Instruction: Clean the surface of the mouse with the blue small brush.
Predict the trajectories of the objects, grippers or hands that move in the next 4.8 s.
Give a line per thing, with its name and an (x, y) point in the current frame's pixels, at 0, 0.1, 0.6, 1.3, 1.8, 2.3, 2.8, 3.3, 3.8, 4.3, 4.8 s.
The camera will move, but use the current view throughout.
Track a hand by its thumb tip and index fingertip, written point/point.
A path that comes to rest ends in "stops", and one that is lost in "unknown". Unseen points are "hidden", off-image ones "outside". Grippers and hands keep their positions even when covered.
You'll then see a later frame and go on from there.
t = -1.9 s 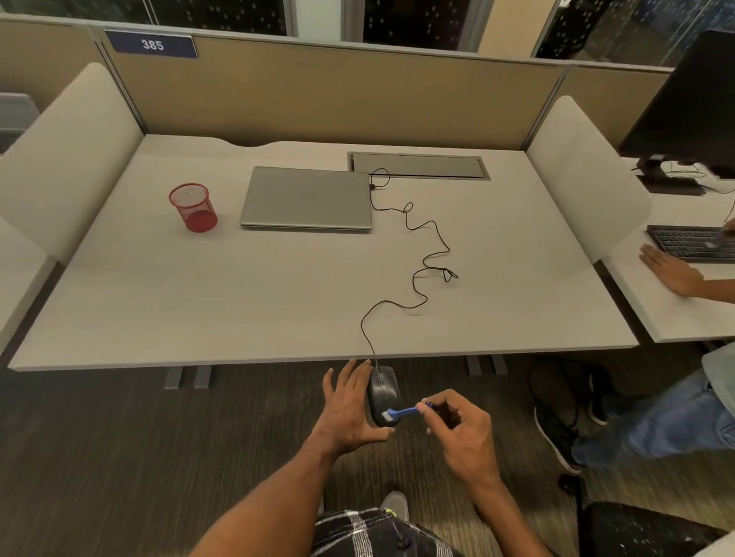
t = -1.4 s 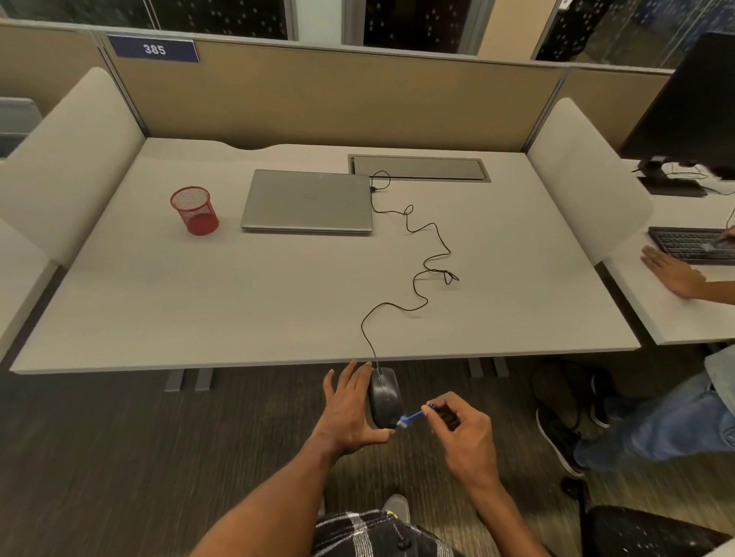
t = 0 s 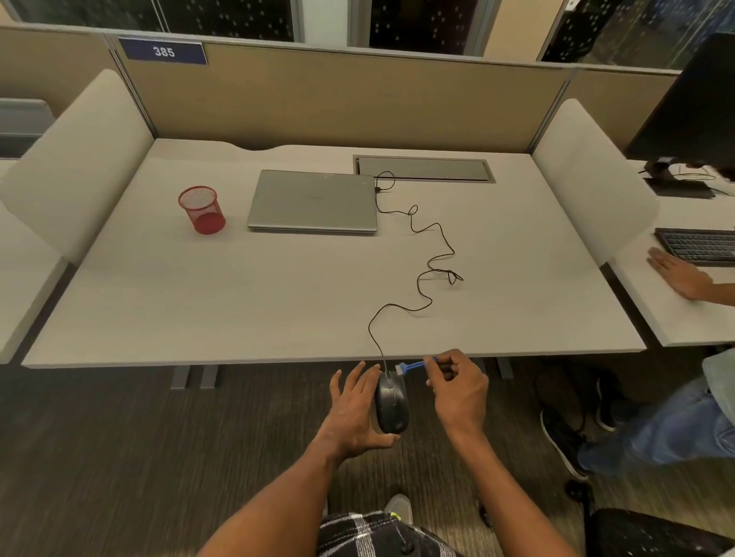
small blue brush: (418, 365) (410, 370) (422, 369) (428, 384) (426, 390) (432, 413) (414, 401) (404, 422) (414, 422) (435, 406) (402, 399)
right hand: (428, 361)/(430, 363) (423, 362)/(426, 365) (440, 359)/(442, 362) (447, 376)/(448, 378) (447, 387)/(447, 387) (455, 412)/(454, 412) (432, 402)/(433, 399) (417, 417)/(418, 417) (430, 421)/(428, 417) (450, 406)/(450, 405) (414, 388)/(418, 389)

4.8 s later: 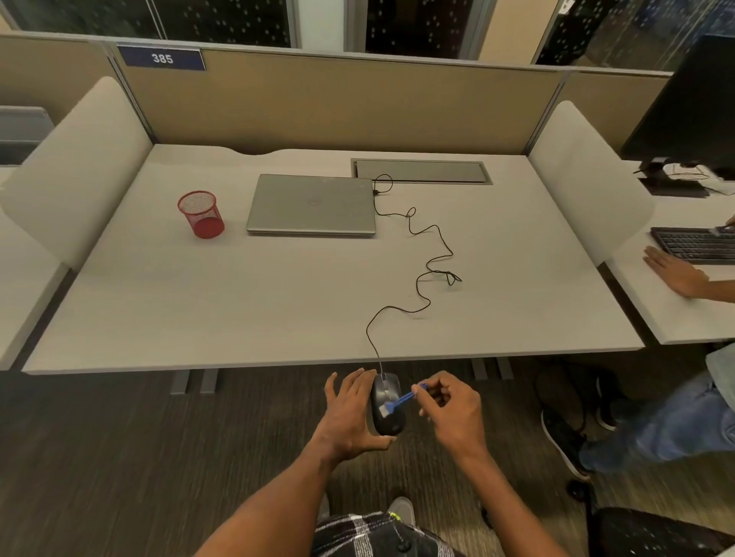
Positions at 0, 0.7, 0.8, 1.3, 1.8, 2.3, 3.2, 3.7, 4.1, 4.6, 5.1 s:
small blue brush: (403, 400) (403, 374) (404, 365) (393, 361) (397, 361) (400, 380) (402, 396) (404, 392) (424, 374) (408, 388) (403, 378)
right hand: (415, 388)/(419, 390) (410, 357)/(414, 361) (410, 351)/(415, 355) (398, 346)/(403, 350) (404, 348)/(406, 350) (407, 366)/(407, 369) (411, 385)/(406, 389) (417, 379)/(413, 382) (439, 374)/(431, 373) (421, 382)/(418, 380) (416, 372)/(415, 371)

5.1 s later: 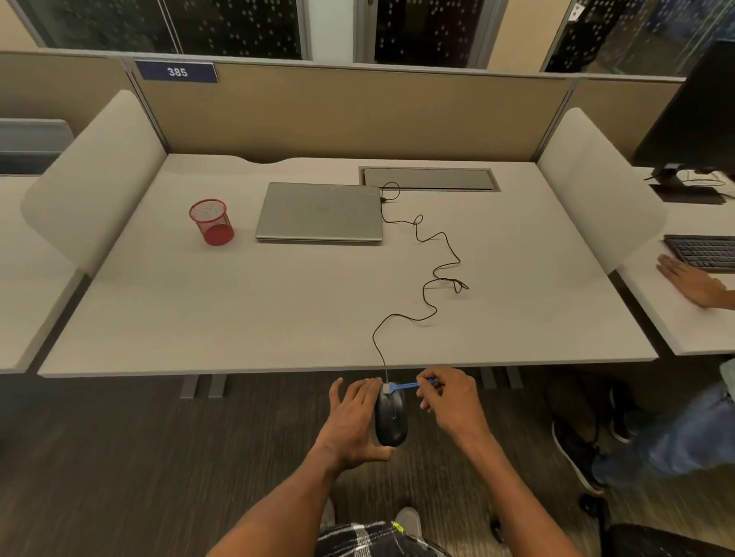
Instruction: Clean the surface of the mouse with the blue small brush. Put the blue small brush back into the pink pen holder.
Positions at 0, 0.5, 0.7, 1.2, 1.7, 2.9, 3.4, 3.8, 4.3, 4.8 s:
black wired mouse: (390, 416) (388, 415) (387, 414) (382, 412) (372, 405) (362, 301) (368, 275) stops
small blue brush: (408, 386) (410, 382) (424, 378) (402, 398) (398, 422) (432, 355) (438, 290) (439, 279) (437, 277) (416, 260)
left hand: (399, 450)/(383, 380) (397, 451)/(379, 381) (398, 450)/(379, 380) (393, 445)/(371, 379) (386, 440)/(363, 375) (371, 328)/(355, 285) (376, 300)/(359, 264) (374, 301)/(357, 265) (371, 285)/(348, 257) (313, 279)/(301, 260)
right hand: (421, 380)/(419, 379) (422, 381)/(419, 378) (432, 378)/(429, 372) (415, 402)/(409, 399) (418, 418)/(409, 416) (445, 368)/(443, 361) (454, 300)/(451, 295) (454, 286)/(450, 281) (452, 282)/(449, 278) (430, 259)/(430, 252)

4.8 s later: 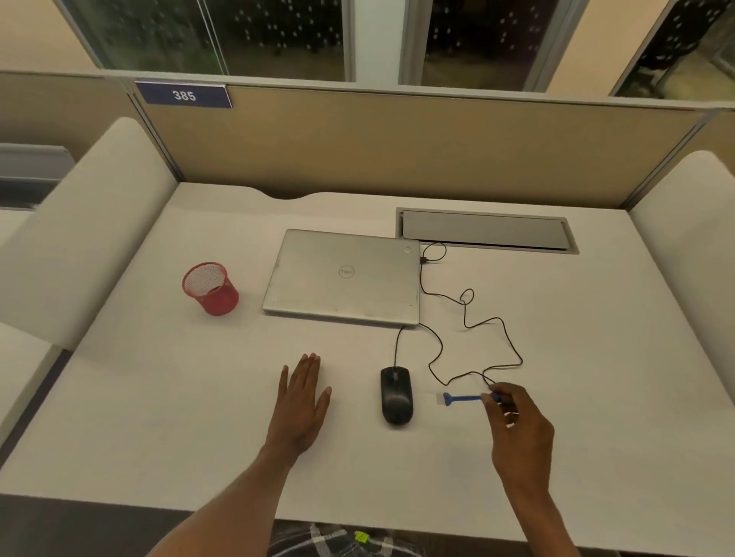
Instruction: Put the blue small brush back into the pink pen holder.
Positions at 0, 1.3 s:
small blue brush: (466, 399) (194, 269)
left hand: (325, 387)/(313, 356) (267, 355)/(257, 330)
right hand: (486, 399)/(488, 391) (196, 251)/(195, 256)

